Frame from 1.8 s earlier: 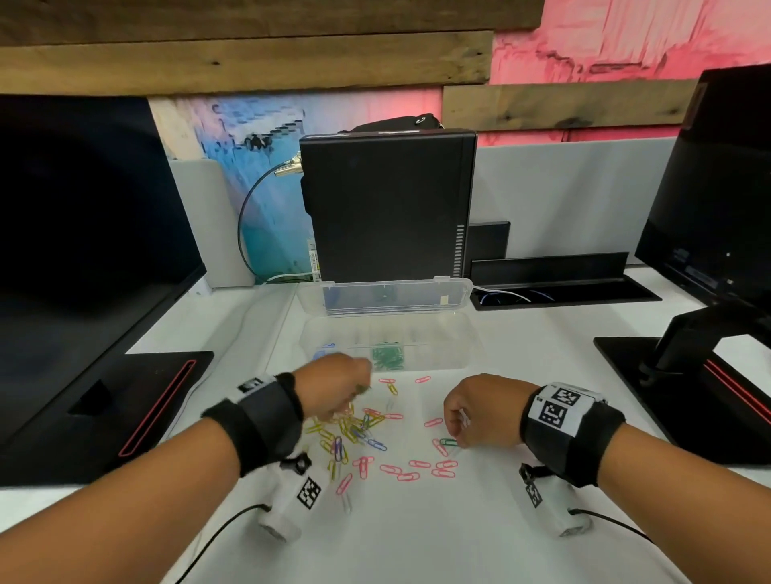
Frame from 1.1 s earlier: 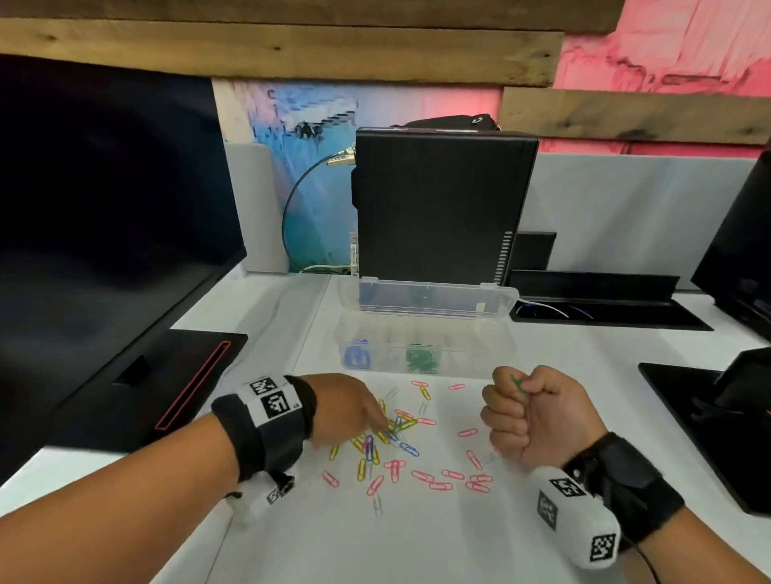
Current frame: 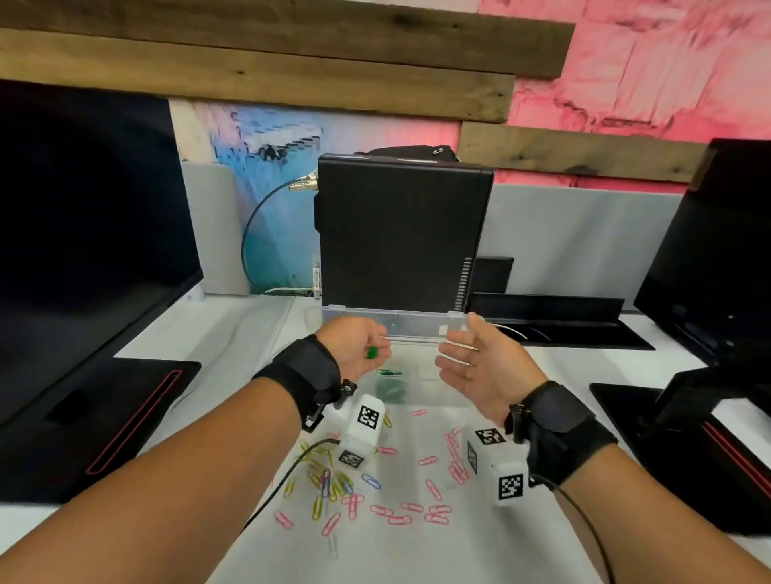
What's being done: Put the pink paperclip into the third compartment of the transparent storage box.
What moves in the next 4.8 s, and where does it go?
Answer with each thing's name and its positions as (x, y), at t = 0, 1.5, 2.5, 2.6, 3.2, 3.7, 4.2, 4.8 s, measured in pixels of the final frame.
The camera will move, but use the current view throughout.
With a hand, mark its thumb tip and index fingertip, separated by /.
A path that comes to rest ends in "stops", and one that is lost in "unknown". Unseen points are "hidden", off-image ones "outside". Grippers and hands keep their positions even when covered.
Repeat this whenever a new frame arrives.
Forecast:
left hand: (374, 346)/(389, 335) (299, 472)/(301, 461) (274, 446)/(281, 437) (282, 446)/(292, 434) (307, 465)/(337, 456) (301, 452)/(327, 443) (313, 455)/(350, 440) (311, 455)/(333, 450)
right hand: (466, 313)/(441, 337) (453, 488)/(454, 488) (463, 496)/(469, 491) (459, 475)/(463, 472) (385, 430)/(377, 429) (386, 427)/(385, 436) (387, 433)/(387, 433) (359, 421)/(346, 417)

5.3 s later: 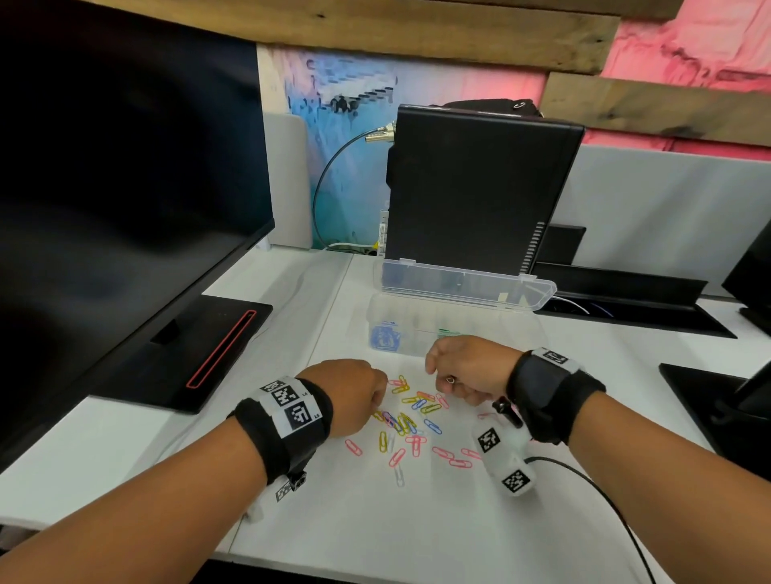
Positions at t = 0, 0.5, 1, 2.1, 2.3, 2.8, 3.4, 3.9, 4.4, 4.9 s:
bunch of silver paperclips: hidden hidden hidden (480, 322) (448, 310) hidden hidden hidden hidden hidden
left hand: (372, 397)/(376, 401) (373, 379)/(361, 382) (392, 410)/(399, 412) (383, 432)/(397, 435) (395, 445)/(390, 439) (390, 427)/(388, 433) (392, 427)/(398, 422) (425, 306)/(431, 303) (402, 386)/(423, 396) (376, 425)/(422, 420)
right hand: (443, 369)/(434, 378) (437, 405)/(431, 415) (423, 408)/(436, 407) (480, 295)/(460, 305) (467, 256)/(439, 301) (495, 313)/(483, 319) (552, 449)/(569, 416) (553, 450)/(567, 409) (554, 447)/(569, 416) (458, 430)/(418, 424)

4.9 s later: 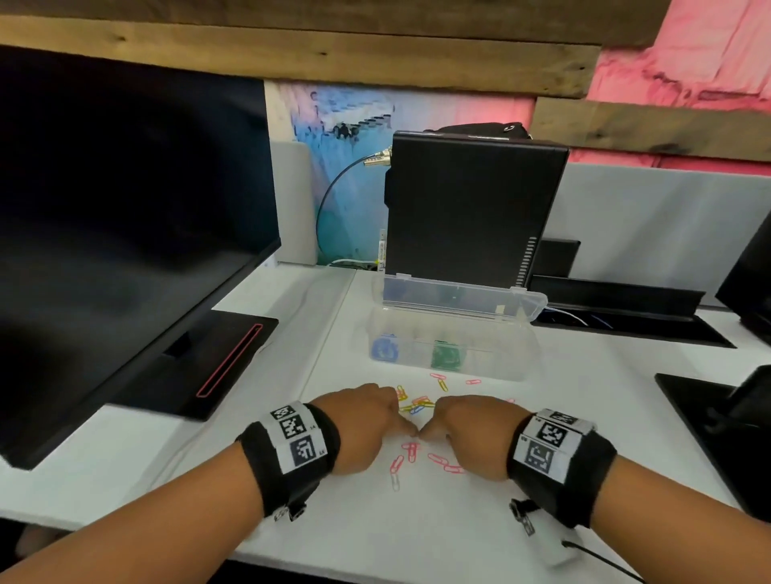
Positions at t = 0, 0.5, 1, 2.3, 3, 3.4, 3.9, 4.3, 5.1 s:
left hand: (373, 432)/(418, 428) (376, 422)/(385, 416) (378, 429)/(375, 432) (415, 378)/(417, 387) (380, 313)/(390, 314) (352, 413)/(358, 407) (367, 421)/(383, 417) (365, 420)/(369, 425) (354, 397)/(370, 388)
right hand: (451, 437)/(414, 432) (432, 417)/(402, 415) (438, 439)/(438, 438) (503, 399)/(490, 391) (505, 344)/(497, 347) (525, 445)/(508, 449) (454, 420)/(459, 419) (433, 400)/(429, 409) (422, 427)/(422, 428)

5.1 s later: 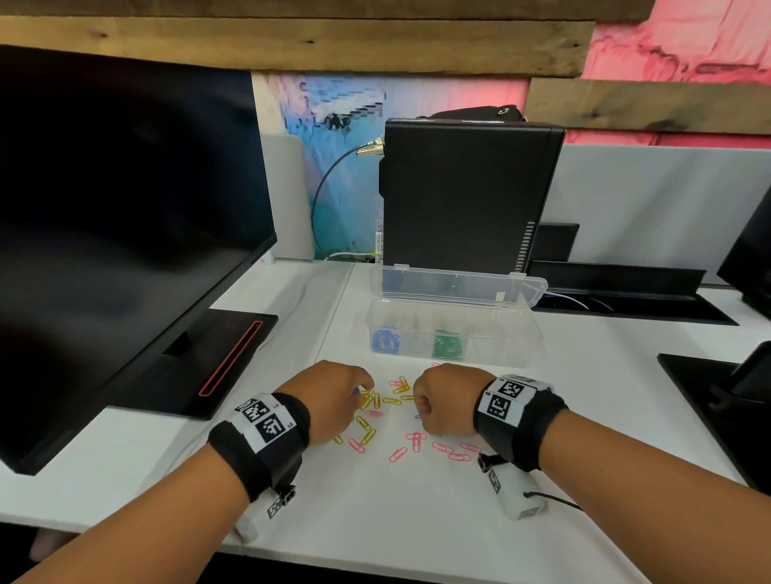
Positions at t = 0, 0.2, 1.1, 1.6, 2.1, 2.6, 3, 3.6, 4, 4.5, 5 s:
bunch of pink paperclips: hidden hidden hidden hidden hidden hidden (510, 397) (510, 397) (510, 397) (508, 322) (494, 334)
left hand: (356, 390)/(372, 380) (346, 387)/(368, 377) (382, 299)/(378, 293) (337, 398)/(353, 379) (347, 399)/(334, 400) (343, 398)/(337, 397) (352, 406)/(349, 409) (352, 401)/(357, 403) (364, 436)/(355, 440) (363, 429)/(357, 432) (374, 419)/(361, 427)
right hand: (426, 417)/(426, 418) (426, 409)/(431, 408) (442, 426)/(442, 425) (393, 313)/(393, 309) (379, 413)/(377, 417) (454, 382)/(440, 375) (523, 444)/(527, 441) (513, 412)/(518, 414) (524, 404)/(539, 413) (507, 330)/(516, 335) (491, 310)/(477, 307)

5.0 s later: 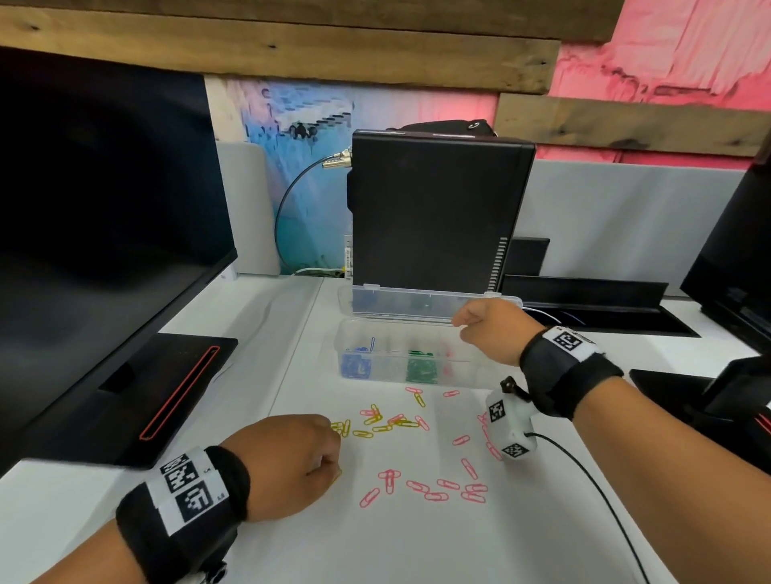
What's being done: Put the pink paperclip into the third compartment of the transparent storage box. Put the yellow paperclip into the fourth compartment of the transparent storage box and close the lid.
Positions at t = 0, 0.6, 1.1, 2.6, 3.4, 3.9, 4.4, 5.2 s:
bunch of pink paperclips: (469, 356) (454, 369) stops
left hand: (342, 460)/(327, 469) (412, 343)/(402, 354) (471, 324)/(464, 338) (389, 405)/(384, 405) (366, 401)/(362, 401) (363, 403)/(360, 405) (401, 357)/(395, 363) (424, 377)/(428, 384)
right hand: (466, 331)/(452, 327) (555, 472)/(551, 407) (553, 471)/(550, 405) (499, 434)/(488, 437) (469, 408)/(457, 395) (454, 365)/(462, 365) (515, 339)/(503, 342) (498, 441)/(459, 416)

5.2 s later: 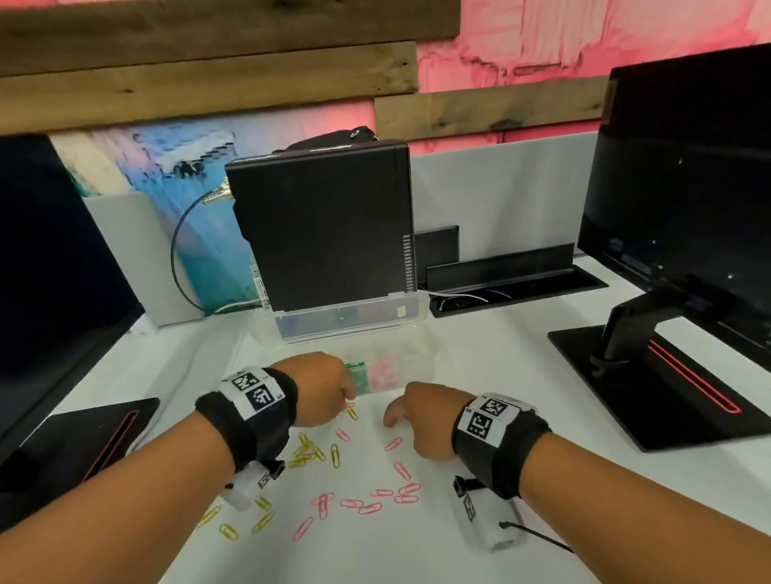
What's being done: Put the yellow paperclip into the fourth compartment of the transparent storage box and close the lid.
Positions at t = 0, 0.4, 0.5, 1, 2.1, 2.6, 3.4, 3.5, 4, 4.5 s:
bunch of pink paperclips: (407, 494) (407, 494) (407, 494) hidden (391, 463) (386, 331) hidden hidden hidden hidden
left hand: (345, 392)/(354, 396) (333, 422)/(335, 423) (335, 420)/(340, 421) (321, 429)/(344, 408) (336, 444)/(336, 439) (344, 354)/(346, 370) (312, 504)/(328, 469) (314, 523)/(333, 470) (312, 496)/(321, 501) (297, 478)/(298, 483)
right hand: (425, 436)/(389, 420) (425, 449)/(384, 439) (426, 457)/(385, 441) (401, 496)/(378, 448) (406, 466)/(391, 468) (383, 347)/(379, 339) (430, 481)/(408, 468) (428, 489)/(409, 471) (406, 472)/(397, 476) (393, 401)/(399, 403)

